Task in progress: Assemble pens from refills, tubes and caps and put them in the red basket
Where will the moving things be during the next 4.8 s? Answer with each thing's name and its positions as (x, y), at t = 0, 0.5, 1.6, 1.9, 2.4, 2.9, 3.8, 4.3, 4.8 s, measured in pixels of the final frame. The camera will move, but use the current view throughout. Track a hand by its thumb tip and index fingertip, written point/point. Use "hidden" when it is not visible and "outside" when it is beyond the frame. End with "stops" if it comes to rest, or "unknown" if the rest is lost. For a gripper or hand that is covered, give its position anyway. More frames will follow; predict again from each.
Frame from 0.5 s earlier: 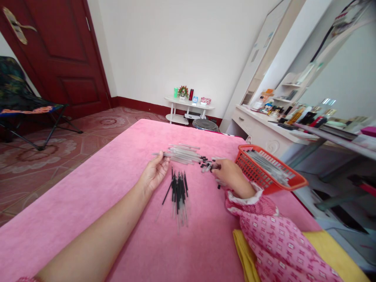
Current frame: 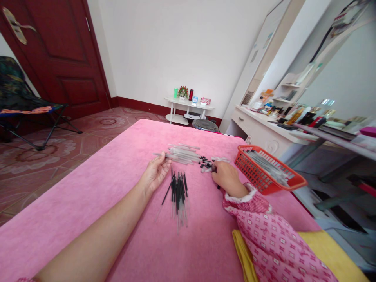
clear pen tube: (167, 156) (169, 157) (174, 160) stops
small black pen tip: hidden (196, 161) (192, 165) (193, 166) hidden hidden hidden (190, 170) (189, 171)
left hand: (164, 154)/(166, 155) (170, 156)/(171, 156) (178, 160)/(178, 159) (180, 163)/(180, 160) (180, 163)/(180, 160) (180, 162)/(180, 160) stops
right hand: (217, 172)/(214, 171) (196, 164)/(194, 163) (192, 169)/(191, 166) (193, 165)/(193, 170) (194, 163)/(192, 174) (190, 167)/(193, 173) (191, 166)/(192, 173) (193, 165)/(193, 173) (191, 169)/(191, 175)

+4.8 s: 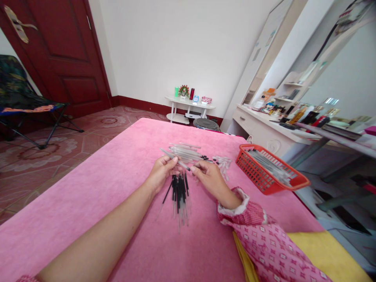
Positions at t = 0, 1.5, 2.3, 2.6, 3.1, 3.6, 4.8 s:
right hand: (192, 168)/(192, 174) (192, 170)/(193, 175) (196, 165)/(196, 174) (210, 163)/(209, 164) (213, 168)/(213, 167) stops

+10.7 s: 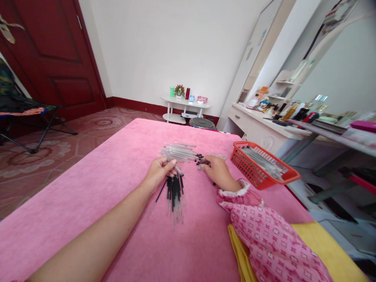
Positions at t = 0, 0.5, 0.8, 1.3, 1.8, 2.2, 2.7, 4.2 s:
clear pen tube: (173, 162) (171, 162) (173, 160) (183, 164) (185, 162) (186, 162) (186, 166) (268, 148)
clear pen cap: hidden hidden hidden (208, 151) (203, 154) (202, 155) (202, 160) hidden
left hand: (178, 161)/(176, 166) (173, 157)/(177, 161) (176, 159)/(181, 159) (183, 168)/(189, 164) (183, 167)/(189, 165) (183, 166)/(188, 166) (183, 169)/(189, 167) (161, 151)/(170, 155)
right hand: (203, 165)/(200, 164) (202, 170)/(198, 167) (202, 167)/(199, 165) (209, 151)/(209, 149) (204, 153)/(204, 151) (200, 155)/(201, 154) (197, 162)/(198, 161) (279, 148)/(278, 146)

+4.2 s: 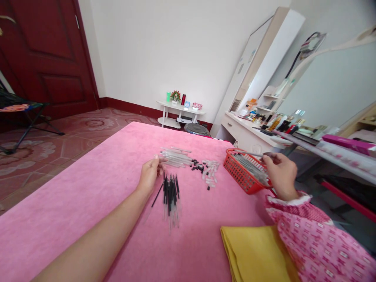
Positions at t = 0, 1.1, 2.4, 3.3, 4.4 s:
clear pen tube: hidden (171, 158) (151, 158) (151, 157) (170, 159)
black ink refill: hidden hidden hidden (176, 192) (186, 165)
left hand: (160, 156)/(167, 160) (160, 156)/(168, 161) (155, 153)/(159, 157) (155, 154)/(157, 156) (173, 156)/(173, 156)
right hand: (265, 156)/(265, 154) (188, 167)/(186, 164) (169, 193)/(178, 196) (179, 187)/(180, 190) (187, 167)/(190, 173)

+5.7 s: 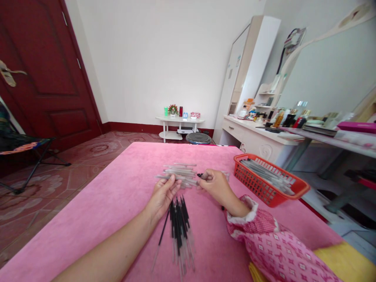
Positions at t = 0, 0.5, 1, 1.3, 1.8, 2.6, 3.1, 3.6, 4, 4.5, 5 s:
clear pen tube: (173, 178) (174, 179) (174, 179) (175, 181) (176, 181) (176, 181) (176, 181) (177, 181) (175, 179) (176, 180) (186, 181)
small black pen tip: (199, 177) (194, 181) (193, 181) (193, 182) hidden hidden hidden hidden (189, 190) (188, 192) hidden
clear pen cap: hidden hidden hidden hidden hidden hidden hidden hidden hidden (212, 189) (211, 162)
left hand: (176, 177)/(176, 176) (178, 178)/(177, 176) (180, 179)/(178, 176) (181, 179)/(179, 177) (182, 182)/(180, 178) (182, 181)/(180, 178) (182, 182)/(181, 179) (183, 183)/(181, 180) (180, 180)/(180, 173) (180, 180)/(181, 175) (186, 185)/(190, 179)
right hand: (198, 180)/(202, 182) (193, 182)/(193, 178) (193, 182)/(192, 179) (192, 183)/(192, 180) (193, 178)/(193, 183) (192, 180)/(194, 191) (190, 181)/(193, 192) (191, 180)/(194, 193) (220, 182)/(214, 181) (218, 191)/(208, 191) (208, 167)/(207, 162)

